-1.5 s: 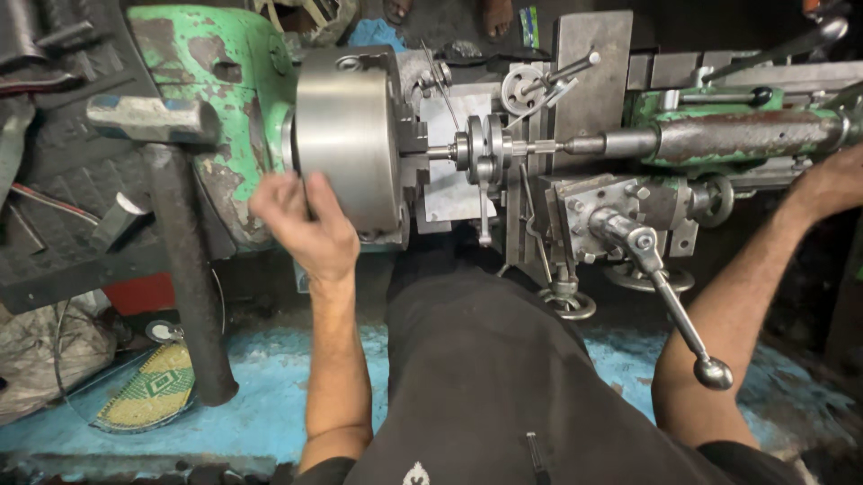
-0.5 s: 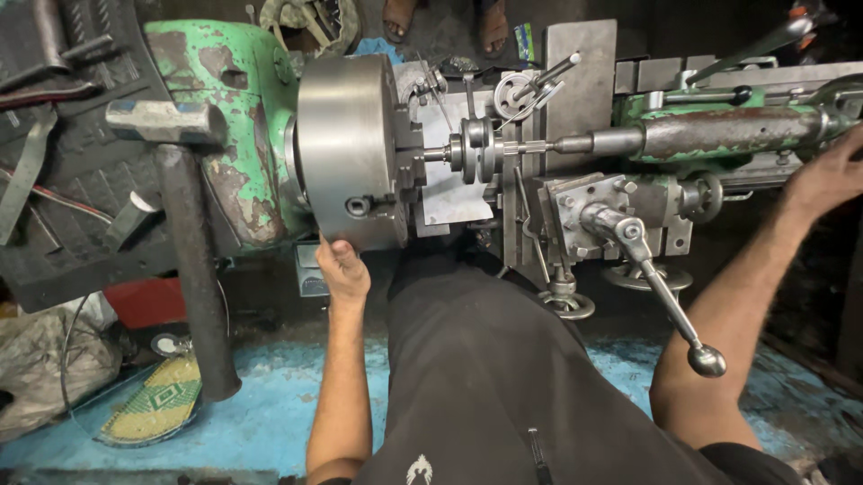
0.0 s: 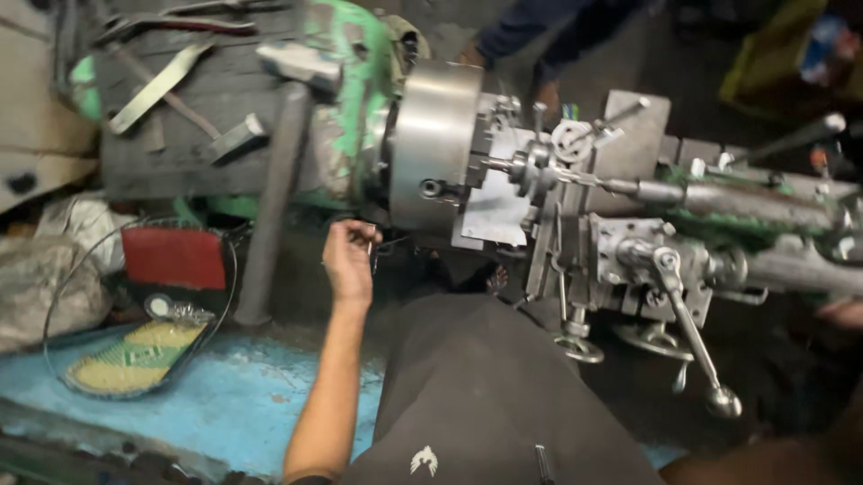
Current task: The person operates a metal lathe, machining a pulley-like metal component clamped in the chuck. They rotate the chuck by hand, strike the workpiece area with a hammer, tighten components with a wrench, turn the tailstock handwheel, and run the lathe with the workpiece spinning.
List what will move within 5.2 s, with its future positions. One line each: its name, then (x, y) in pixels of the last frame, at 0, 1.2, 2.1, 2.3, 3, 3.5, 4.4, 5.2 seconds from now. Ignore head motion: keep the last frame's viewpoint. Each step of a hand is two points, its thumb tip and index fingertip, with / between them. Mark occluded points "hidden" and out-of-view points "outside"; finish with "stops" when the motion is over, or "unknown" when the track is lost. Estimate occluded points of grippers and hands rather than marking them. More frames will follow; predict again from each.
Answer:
sledge hammer with metal handle: (280, 162) (741, 258) (618, 243) (568, 237) (551, 228) (480, 173) (583, 268) (545, 236)
flat metal strip: (159, 88) (195, 43) (504, 217) (506, 197) (508, 186) (231, 143) (500, 198) (503, 193)
left hand: (333, 229)/(359, 226) (193, 67)/(160, 36) (476, 247)/(482, 257) (489, 227)/(493, 237) (492, 211)/(497, 221) (247, 180)/(261, 170) (483, 240)/(482, 239) (495, 220)/(494, 217)
right hand: (781, 350)/(777, 308) (684, 263)/(705, 190) (581, 257)/(605, 228) (549, 241)/(567, 209) (540, 227)/(571, 195) (466, 190)/(477, 104) (559, 255)/(575, 236) (538, 216)/(541, 216)

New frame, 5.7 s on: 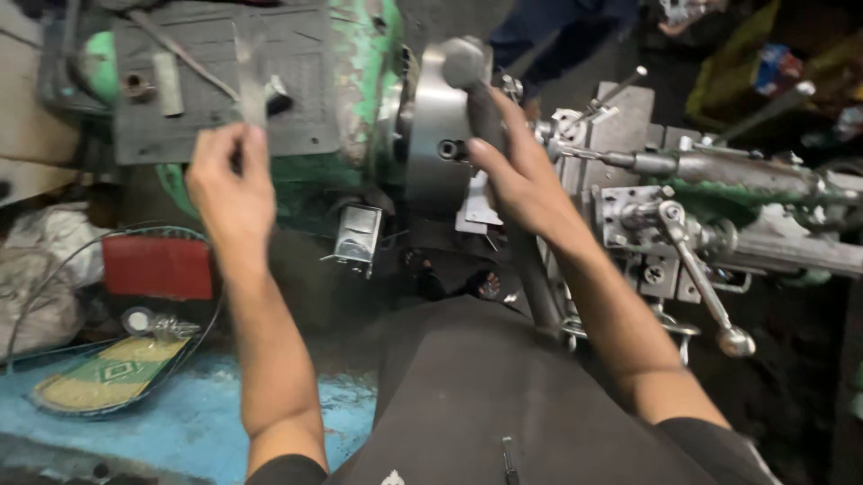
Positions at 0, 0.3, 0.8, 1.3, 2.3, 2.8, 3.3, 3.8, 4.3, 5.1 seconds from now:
sledge hammer with metal handle: (499, 162) (357, 107) (317, 98) stops
flat metal strip: (251, 88) (229, 65) (208, 85) (214, 75) stops
round steel lathe chuck: (442, 132) (442, 132) (442, 132) (442, 132) (442, 132) (442, 132) (442, 132) (442, 132) (442, 132) (435, 112)
tailstock handwheel: (846, 197) (846, 197) (846, 197) (838, 216) (837, 221) (838, 221) (840, 212) (842, 199) stops
left hand: (259, 132)/(255, 131) (212, 85)/(203, 70) (155, 152)/(146, 137) (349, 259)/(324, 245) (344, 278)/(301, 258) (357, 276)/(320, 246) (426, 267)/(414, 263) (427, 271)/(420, 265) (423, 279)/(422, 273) (402, 195)/(396, 163)
right hand: (476, 152)/(487, 95) (332, 83)/(343, 18) (506, 238)/(510, 190) outside outside/(861, 209) outside/(859, 209) unknown

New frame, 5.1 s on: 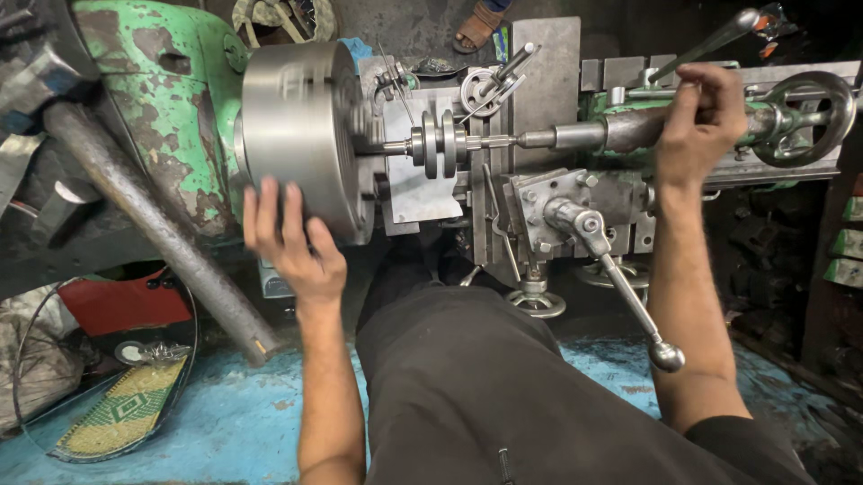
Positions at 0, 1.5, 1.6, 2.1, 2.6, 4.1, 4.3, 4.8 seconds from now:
sledge hammer with metal handle: (131, 189) (131, 189) (131, 189) (131, 189) (131, 189) (721, 294) (568, 196) (474, 174)
round steel lathe chuck: (302, 143) (301, 144) (301, 144) (308, 144) (312, 127) (317, 124) (318, 124) (309, 148)
left hand: (313, 221)/(293, 190) (252, 170)/(234, 123) (252, 162)/(236, 122) (255, 191)/(259, 170) (279, 120)/(243, 104) (290, 136)/(263, 104) (290, 135)/(262, 103) (480, 305)/(471, 229)
right hand: (688, 81)/(682, 74) (668, 91)/(656, 82) (669, 92)/(657, 83) (694, 112)/(707, 91) (387, 342)/(371, 317) (585, 253)/(645, 203) (525, 212)/(574, 154) (533, 294)/(571, 176)

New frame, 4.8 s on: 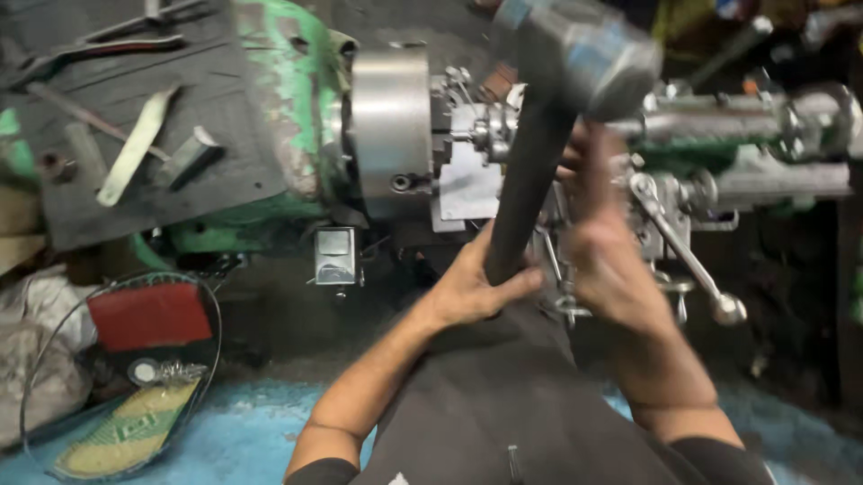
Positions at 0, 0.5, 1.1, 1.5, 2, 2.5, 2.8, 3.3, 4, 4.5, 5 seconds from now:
sledge hammer with metal handle: (537, 148) (248, 144) (209, 169) stops
tailstock handwheel: (823, 125) (815, 120) (816, 131) (826, 129) (810, 142) stops
left hand: (533, 281)/(522, 213) (298, 228)/(223, 171) (274, 267)/(271, 264) (305, 268)/(297, 266) (328, 283)/(290, 263) (342, 290)/(296, 260) (343, 284)/(297, 260) (352, 272)/(296, 264) (428, 267)/(397, 250) (425, 252)/(420, 242) (424, 253)/(419, 241)
right hand: (609, 221)/(632, 133) (820, 128)/(837, 105) (834, 124)/(837, 110) (781, 105)/(810, 90) (738, 126)/(732, 117) (740, 129)/(730, 122) (741, 133)/(732, 122) (742, 136)/(727, 129) (748, 141)/(735, 134) stops

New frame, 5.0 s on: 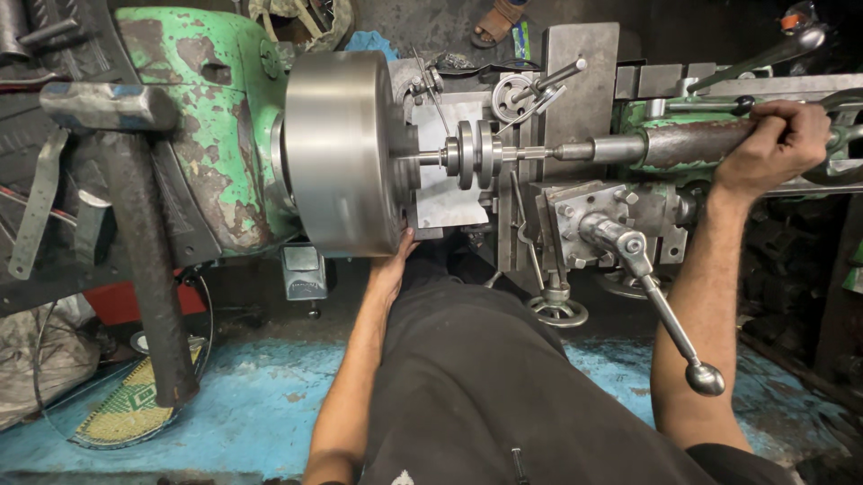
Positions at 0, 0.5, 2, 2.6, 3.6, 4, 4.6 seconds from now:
left hand: (410, 233)/(406, 218) (411, 233)/(403, 219) (326, 98)/(324, 60) (312, 61)/(324, 48) (319, 102)/(278, 58) (350, 264)/(310, 257) (319, 233)/(278, 196)
right hand: (774, 127)/(761, 116) (775, 127)/(759, 117) (783, 129)/(770, 120) (780, 136)/(761, 132) (781, 133)/(766, 129) (783, 130)/(763, 133) (783, 136)/(760, 134)

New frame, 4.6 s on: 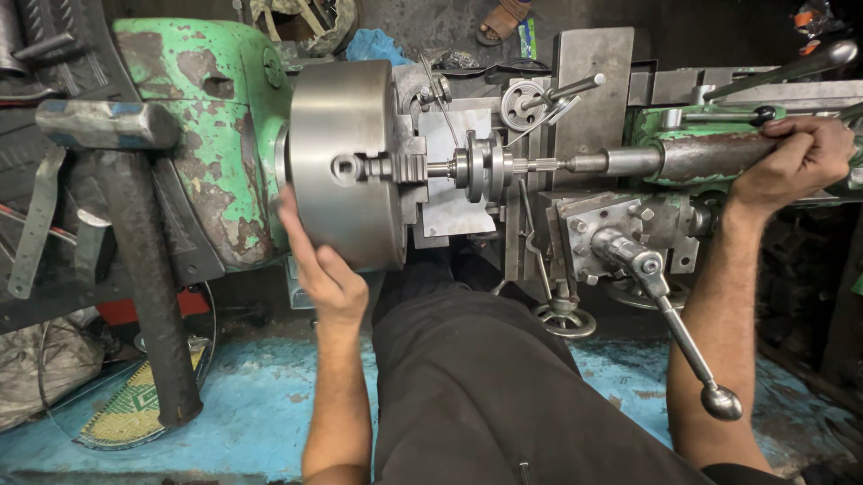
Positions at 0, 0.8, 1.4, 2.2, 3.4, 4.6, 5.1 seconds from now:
sledge hammer with metal handle: (139, 232) (139, 232) (139, 232) (139, 232) (278, 204) (799, 448) (578, 241)
steel wedge block: (90, 244) (90, 244) (90, 244) (90, 244) (90, 244) (491, 129) (495, 140)
round steel lathe chuck: (347, 164) (347, 168) (346, 169) (349, 155) (336, 257) stops
left hand: (323, 244)/(282, 207) (316, 247)/(299, 236) (308, 206)/(318, 201) (352, 247)/(332, 221) (165, 206)/(97, 176) (488, 114)/(492, 86) (487, 126)/(488, 97)
right hand: (798, 142)/(775, 140) (788, 137)/(767, 130) (793, 137)/(767, 134) (824, 152)/outside (359, 291)/(347, 240) (648, 362)/(677, 287) (547, 200)/(537, 174)

